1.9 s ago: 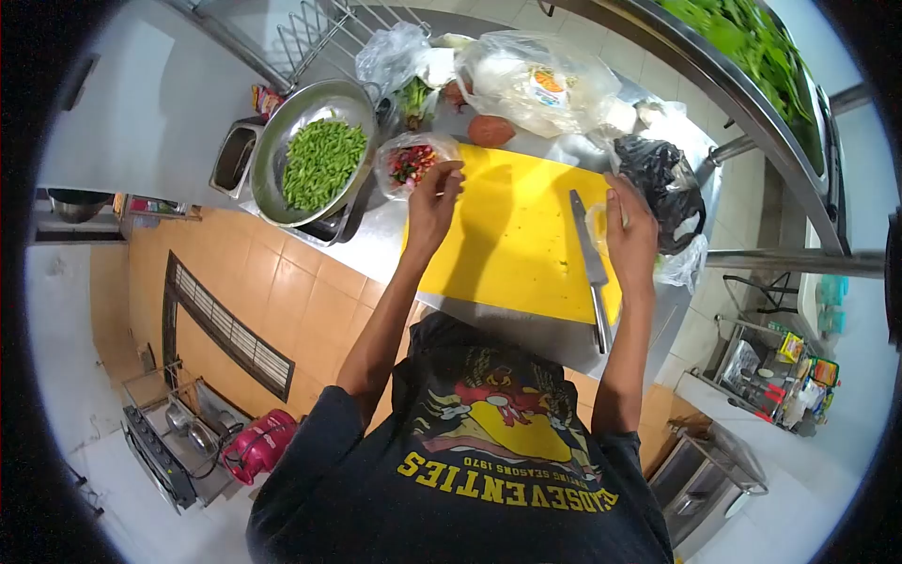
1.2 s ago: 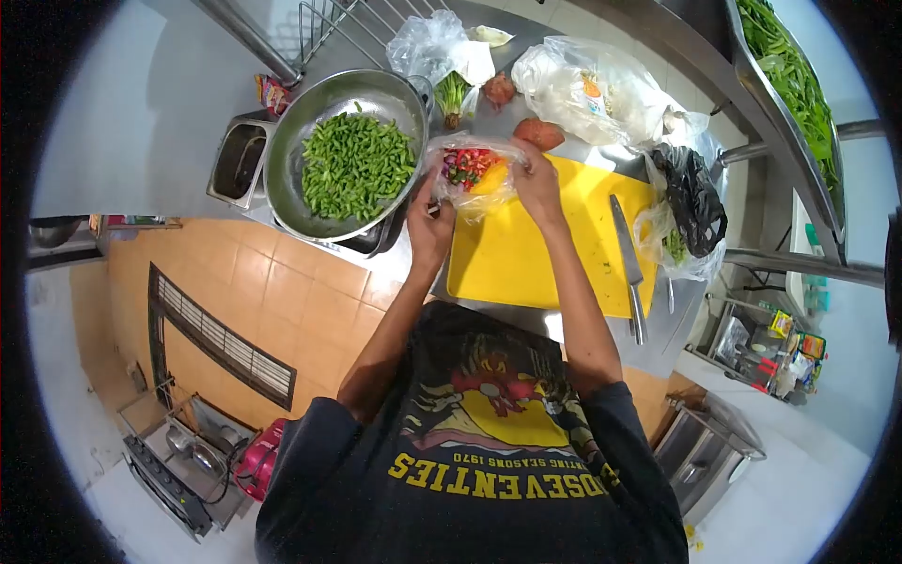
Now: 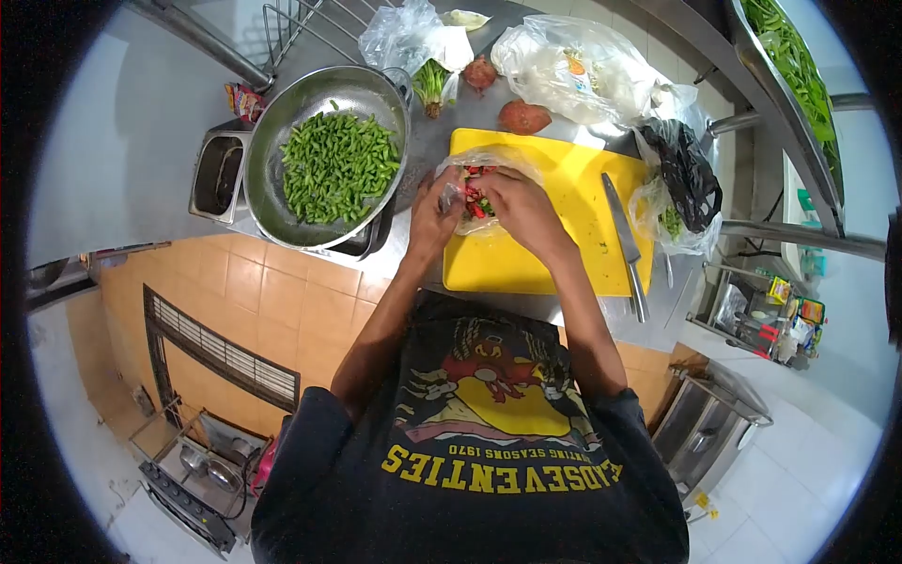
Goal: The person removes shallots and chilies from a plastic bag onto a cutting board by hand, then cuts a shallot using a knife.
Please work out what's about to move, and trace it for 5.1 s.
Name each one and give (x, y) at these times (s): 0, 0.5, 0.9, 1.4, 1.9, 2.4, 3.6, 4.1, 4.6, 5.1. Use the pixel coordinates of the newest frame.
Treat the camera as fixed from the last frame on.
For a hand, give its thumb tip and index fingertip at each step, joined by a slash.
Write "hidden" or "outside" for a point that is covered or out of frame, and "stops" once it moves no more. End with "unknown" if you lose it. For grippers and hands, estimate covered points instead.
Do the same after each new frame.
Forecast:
left hand: (459, 196)/(448, 164) (444, 195)/(437, 160) (453, 192)/(433, 151) (464, 208)/(443, 161) (462, 209)/(435, 159) (454, 208)/(436, 159) (464, 215)/(451, 164) (466, 215)/(452, 169) (469, 201)/(458, 155) (470, 199)/(460, 153)
right hand: (486, 188)/(479, 178) (482, 188)/(476, 173) (487, 190)/(488, 172) (501, 184)/(500, 175) (471, 201)/(468, 187) (478, 197)/(471, 183) (497, 201)/(490, 186) (498, 203)/(489, 183) (515, 198)/(505, 171) (513, 197)/(506, 180)

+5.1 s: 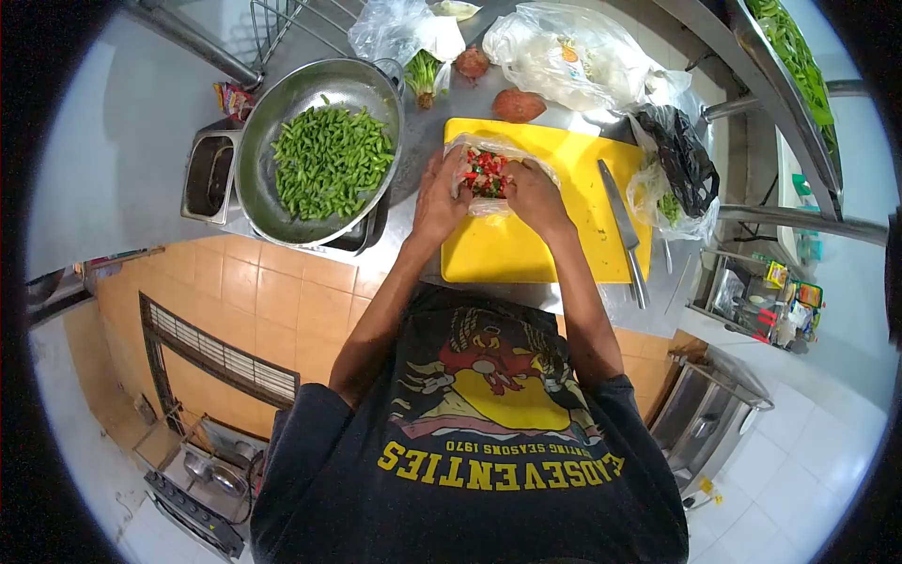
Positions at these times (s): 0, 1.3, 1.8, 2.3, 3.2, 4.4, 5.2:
red chili: hidden hidden hidden hidden hidden (506, 202) (575, 162)
left hand: (467, 188)/(455, 142) (455, 187)/(442, 138) (458, 188)/(447, 140) (468, 209)/(455, 152) (467, 217)/(449, 158) (474, 225)/(455, 167) (472, 219)/(458, 163)
right hand: (510, 185)/(503, 167) (478, 166)/(482, 159) (555, 160)/(563, 155) (506, 169)/(506, 164) (485, 200)/(491, 194) (513, 205)/(519, 202) (572, 162)/(579, 162)

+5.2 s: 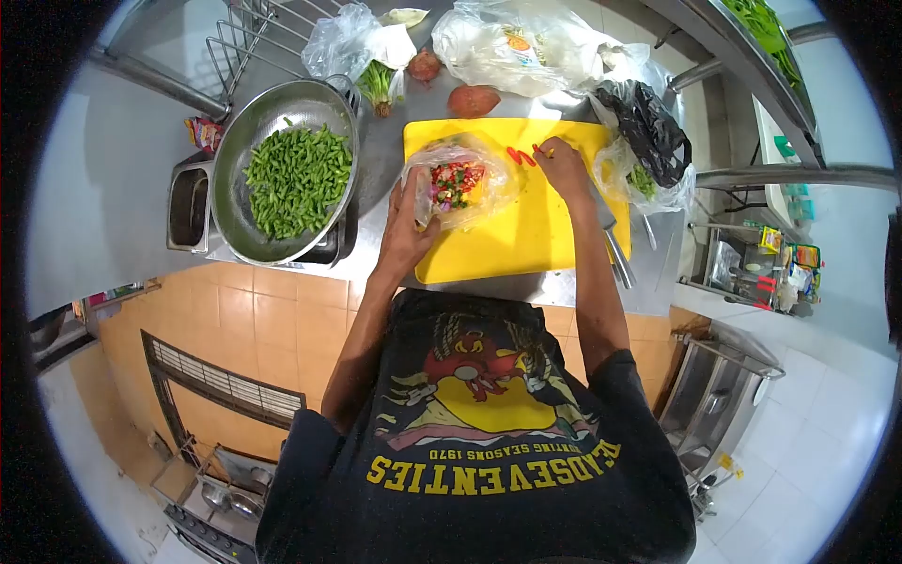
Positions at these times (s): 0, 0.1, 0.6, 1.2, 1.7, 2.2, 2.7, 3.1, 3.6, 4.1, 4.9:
peeled purple shallot: hidden hidden hidden hidden hidden hidden hidden (427, 190) (480, 159) (549, 152) (548, 153)
left hand: (437, 218)/(414, 164) (437, 218)/(415, 164) (431, 225)/(412, 169) (433, 221)/(415, 168) (433, 205)/(413, 158) (425, 210)/(413, 162) (413, 212)/(400, 164) (411, 210)/(397, 158) (414, 209)/(397, 160) (416, 209)/(402, 157) (440, 216)/(416, 161)
right hand: (534, 149)/(542, 148) (534, 151)/(543, 151) (463, 193)/(464, 188) (448, 213)/(448, 197) (482, 183)/(479, 165) (537, 149)/(542, 134) (532, 139)/(532, 127) (428, 187)/(426, 172) (483, 164)/(481, 152) (549, 149)/(556, 143) (482, 187)/(474, 156)

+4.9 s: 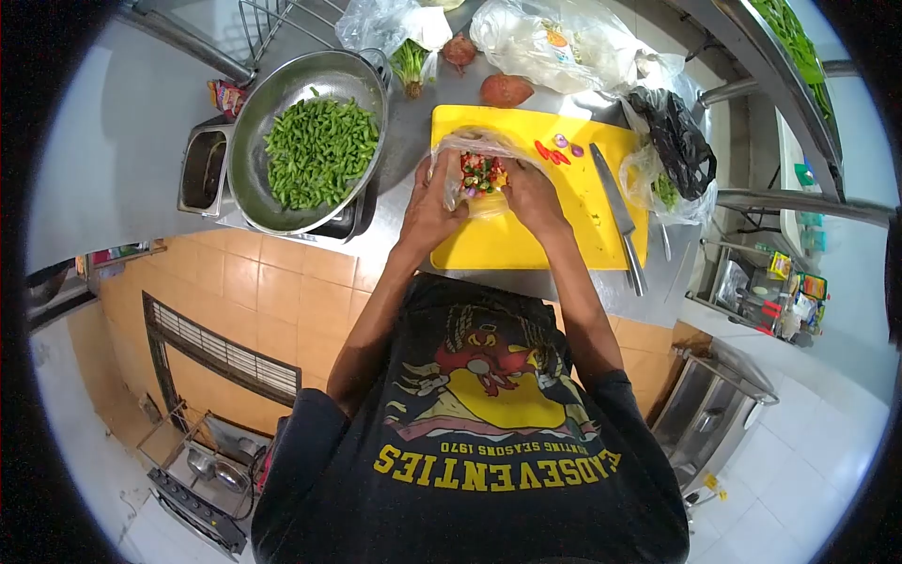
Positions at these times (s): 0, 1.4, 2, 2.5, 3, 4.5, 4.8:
clear plastic bag of chilies and shallots: (482, 171) (481, 168) (481, 166) (472, 154) stops
left hand: (463, 202)/(445, 144) (453, 180)/(438, 134) (452, 165)/(449, 140) (448, 160)/(440, 130) (450, 163)/(444, 123) (447, 178)/(444, 140) (459, 173)/(434, 135)
right hand: (507, 177)/(503, 146) (579, 145)/(583, 139) (572, 136)/(576, 131) (499, 152)/(489, 126) (493, 152)/(486, 143) (581, 139)/(582, 139) (533, 135)/(539, 126)

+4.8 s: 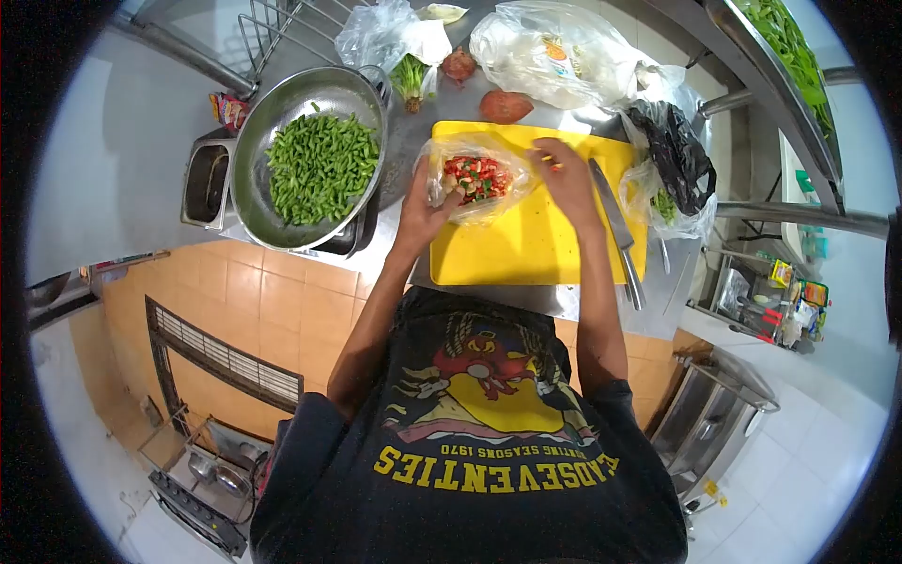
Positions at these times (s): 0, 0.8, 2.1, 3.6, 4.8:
left hand: (458, 191)/(433, 152) (448, 185)/(424, 140) (439, 176)/(417, 144) (448, 177)/(429, 140) (454, 187)/(437, 148)
right hand: (531, 153)/(537, 143) (503, 152)/(505, 144) (461, 174)/(456, 162) (484, 171)/(476, 152) (490, 165)/(487, 154)

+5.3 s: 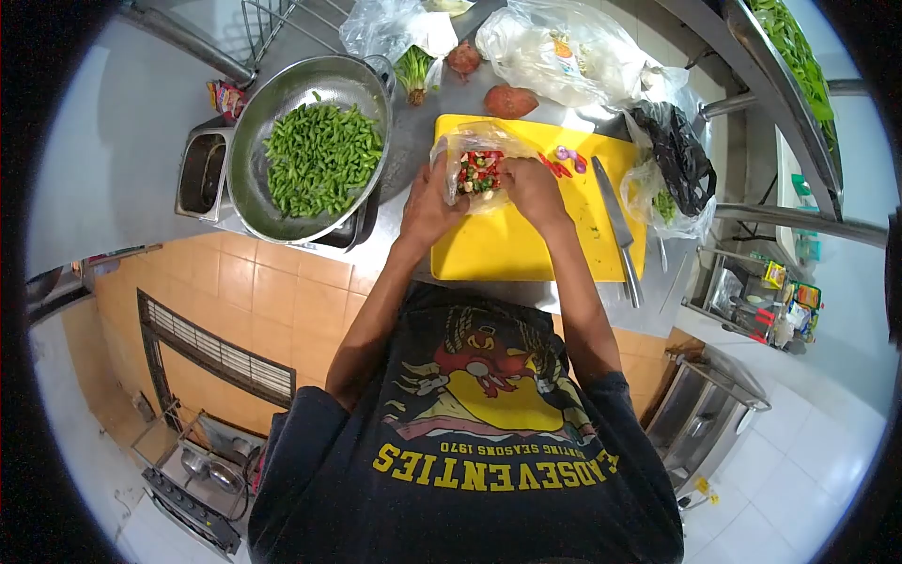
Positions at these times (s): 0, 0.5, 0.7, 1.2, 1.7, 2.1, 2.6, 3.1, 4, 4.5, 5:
clear plastic bag of chilies and shallots: (481, 166) (479, 170) (480, 175) (479, 177) (474, 171) (474, 170) (479, 166) (481, 161) (469, 160) (470, 159) (461, 148)
left hand: (462, 197)/(441, 149) (468, 204)/(439, 151) (467, 207)/(434, 153) (455, 202)/(436, 154) (451, 192)/(428, 153) (453, 192)/(428, 152) (459, 184)/(436, 145) (460, 179)/(439, 137) (450, 177)/(430, 139) (449, 176)/(428, 137) (441, 164)/(418, 127)
right hand: (503, 177)/(502, 167) (499, 160)/(497, 154) (497, 197)/(501, 193) (506, 174)/(505, 162) (482, 195)/(464, 178) (493, 180)/(480, 159) (514, 164)/(512, 147) (510, 162)/(520, 130) (487, 161)/(477, 150) (503, 154)/(511, 131) (492, 142)/(500, 119)

